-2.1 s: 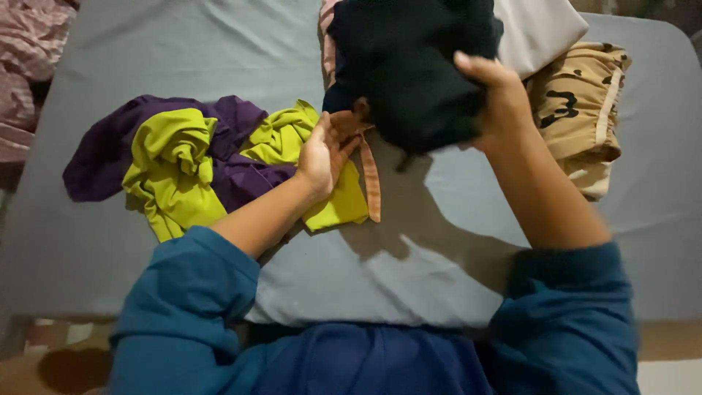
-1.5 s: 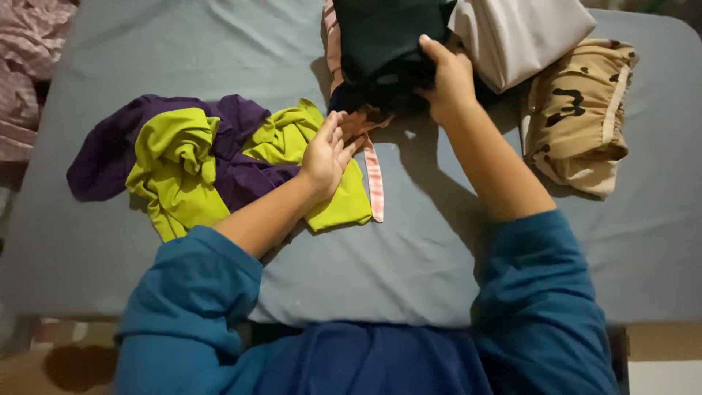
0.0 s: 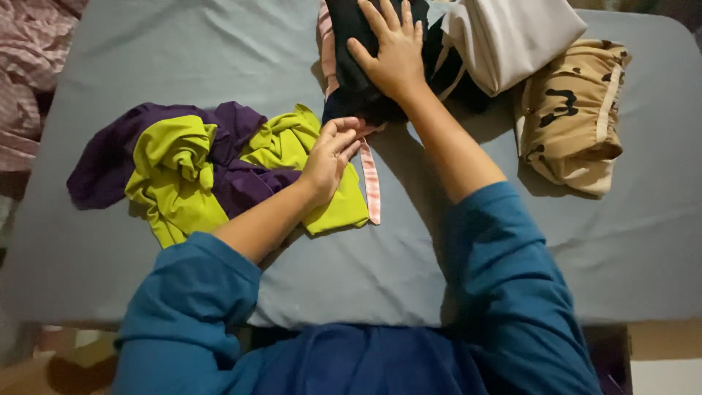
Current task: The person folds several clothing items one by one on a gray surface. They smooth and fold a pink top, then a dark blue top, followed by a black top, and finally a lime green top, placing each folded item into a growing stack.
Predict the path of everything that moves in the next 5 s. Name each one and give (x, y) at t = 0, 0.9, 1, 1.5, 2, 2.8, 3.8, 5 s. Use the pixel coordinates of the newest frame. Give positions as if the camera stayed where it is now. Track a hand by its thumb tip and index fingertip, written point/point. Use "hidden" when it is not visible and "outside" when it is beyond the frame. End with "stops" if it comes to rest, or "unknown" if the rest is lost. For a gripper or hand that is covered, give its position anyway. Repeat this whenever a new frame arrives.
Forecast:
folded black top: (375, 57) (390, 58) stops
lime green top: (298, 151) (298, 151) (298, 151) (298, 151) (298, 151) (319, 173) (338, 187) (334, 184)
left hand: (349, 133)/(356, 122) (326, 177)/(318, 148) (315, 185)/(304, 148) (315, 178)/(291, 137) (314, 177)/(304, 144) (301, 175)/(306, 155) (366, 252)/(375, 252) (366, 253)/(377, 248)
right hand: (350, 44)/(362, 3) (386, 215)/(376, 178) (384, 216)/(377, 182) (383, 215)/(375, 181) (383, 215)/(376, 181) (384, 214)/(375, 180) (385, 243)/(374, 179) (379, 241)/(366, 212)

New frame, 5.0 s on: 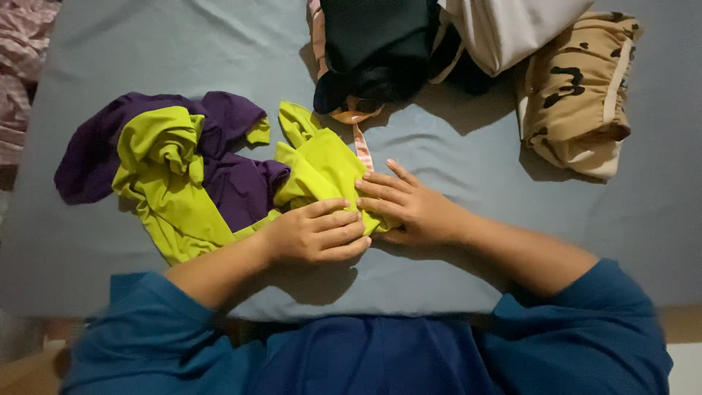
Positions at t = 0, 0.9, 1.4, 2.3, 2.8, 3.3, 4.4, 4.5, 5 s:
lime green top: (325, 176) (323, 173) (324, 172) (324, 169) (324, 168) (348, 174) stops
left hand: (358, 246)/(370, 241) (356, 244)/(372, 237) (356, 242)/(371, 235) (354, 234)/(379, 227) (354, 232)/(379, 225) (327, 211)/(344, 155) (325, 204)/(340, 163) stops
right hand: (374, 232)/(359, 203) (378, 232)/(359, 203) (376, 229)/(358, 201) (377, 232)/(361, 201) (381, 225)/(361, 200) (396, 191)/(382, 170) (383, 206)/(375, 169) stops

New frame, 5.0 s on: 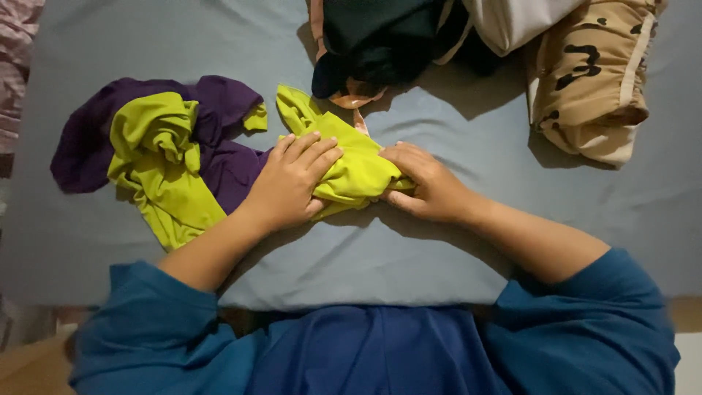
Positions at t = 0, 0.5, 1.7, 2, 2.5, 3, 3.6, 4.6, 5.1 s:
lime green top: (350, 163) (350, 164) (382, 140) (389, 134) (396, 162) (370, 135) (323, 124) stops
left hand: (323, 195)/(341, 151) (320, 194)/(340, 150) (335, 193)/(315, 118) (339, 199)/(329, 141) (335, 192)/(338, 168) (305, 153)/(294, 117) (202, 94)/(181, 65) (271, 151)/(286, 120) (292, 157)/(295, 128)
right hand: (386, 196)/(377, 157) (386, 198)/(380, 159) (453, 130)/(454, 107) (462, 122)/(465, 105) (461, 152)/(429, 120) (466, 91)/(470, 84) (419, 157)/(433, 97) (412, 168)/(418, 112) (421, 136)/(427, 134)

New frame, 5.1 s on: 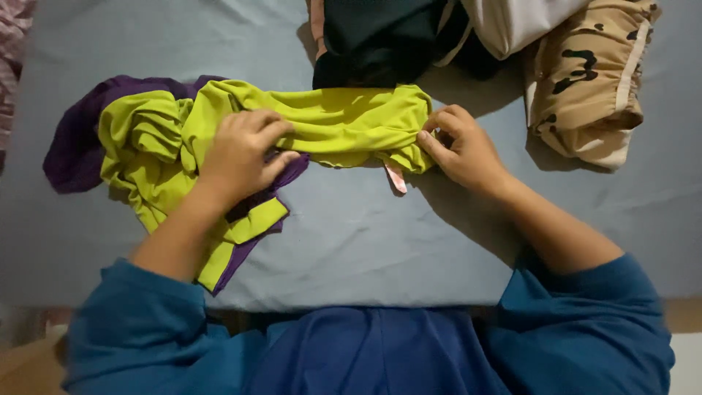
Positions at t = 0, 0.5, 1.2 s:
left hand: (290, 158)/(294, 129) (292, 149)/(296, 138) (279, 132)/(277, 124)
right hand: (419, 138)/(425, 136) (425, 158)/(421, 132) (459, 110)/(457, 101)

